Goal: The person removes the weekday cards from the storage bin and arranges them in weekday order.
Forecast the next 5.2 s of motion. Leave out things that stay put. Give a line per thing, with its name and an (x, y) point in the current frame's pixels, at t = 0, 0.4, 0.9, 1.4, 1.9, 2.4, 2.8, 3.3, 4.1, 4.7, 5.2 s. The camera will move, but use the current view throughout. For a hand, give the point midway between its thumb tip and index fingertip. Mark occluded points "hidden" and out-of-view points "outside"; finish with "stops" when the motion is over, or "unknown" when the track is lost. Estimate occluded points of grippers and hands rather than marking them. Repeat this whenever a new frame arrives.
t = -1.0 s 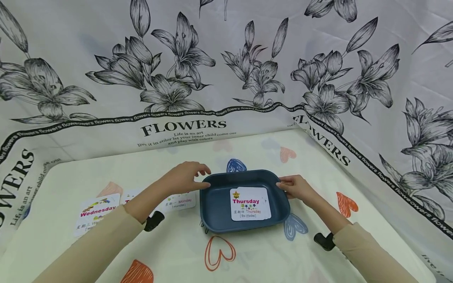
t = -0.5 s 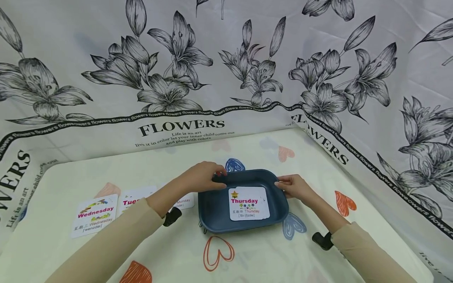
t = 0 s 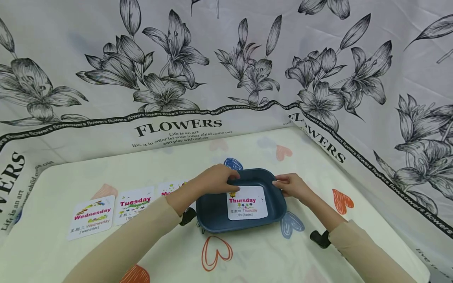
Thursday flashcard: (247, 203) (247, 203) (247, 203) (247, 203) (251, 204) (251, 204) (251, 203) (249, 199) (241, 196) (215, 189) (182, 192)
left hand: (235, 186) (243, 186) (246, 193) (247, 201) (247, 207) (246, 206) (246, 205) (249, 199) (241, 198) (215, 190) (181, 193)

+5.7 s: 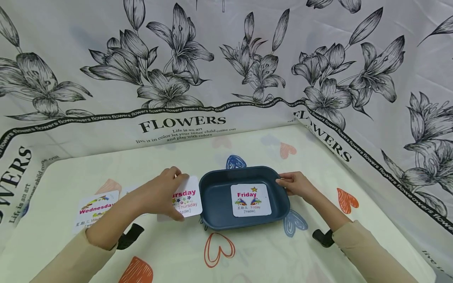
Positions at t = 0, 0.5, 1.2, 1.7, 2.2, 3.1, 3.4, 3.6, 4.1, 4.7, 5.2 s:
Thursday flashcard: (180, 198) (181, 214) (188, 229) (187, 230) (186, 230) (195, 238) stops
left hand: (181, 199) (178, 214) (183, 228) (184, 232) (185, 232) (178, 203) (180, 196) (189, 198) (226, 198) (257, 199) (261, 200)

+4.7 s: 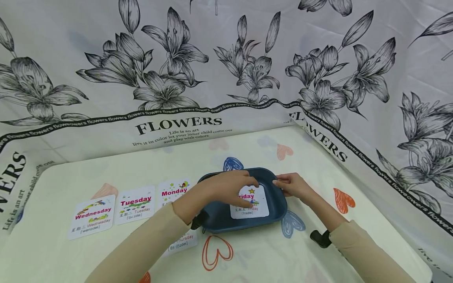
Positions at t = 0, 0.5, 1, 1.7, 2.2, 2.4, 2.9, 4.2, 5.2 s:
Friday flashcard: (249, 202) (249, 202) (249, 202) (249, 202) (250, 201) (250, 201) (250, 202) (249, 200) (234, 196)
left hand: (251, 199) (255, 201) (251, 198) (247, 198) (247, 202) (247, 202) (246, 203) (249, 201) (234, 197)

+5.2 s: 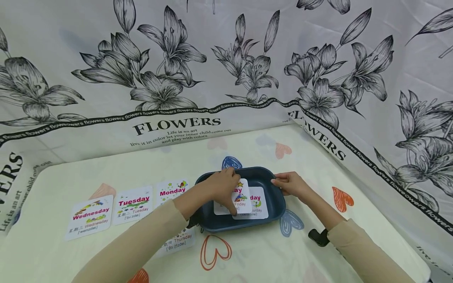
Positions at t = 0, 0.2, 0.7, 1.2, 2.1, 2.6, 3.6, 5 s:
Friday flashcard: (234, 197) (225, 195) (200, 193) (174, 196) (135, 214) (129, 237) (127, 245) (131, 250)
left hand: (234, 198) (225, 196) (199, 193) (174, 195) (137, 213) (134, 232) (136, 245) (139, 240)

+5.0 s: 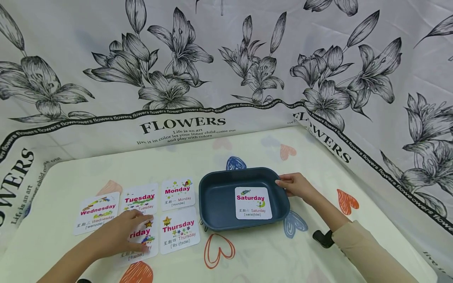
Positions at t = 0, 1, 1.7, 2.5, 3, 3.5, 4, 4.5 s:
left hand: (145, 236) (175, 221) (219, 198) (240, 191) (253, 193) (252, 198) (255, 202) (255, 203)

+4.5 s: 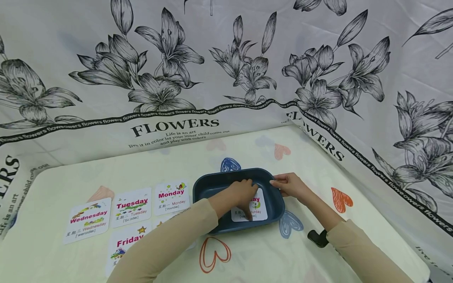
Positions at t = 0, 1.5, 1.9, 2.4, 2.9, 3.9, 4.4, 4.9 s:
Saturday flashcard: (250, 204) (251, 203) (250, 204) (249, 204) (249, 206) (249, 209) (248, 210) (240, 213)

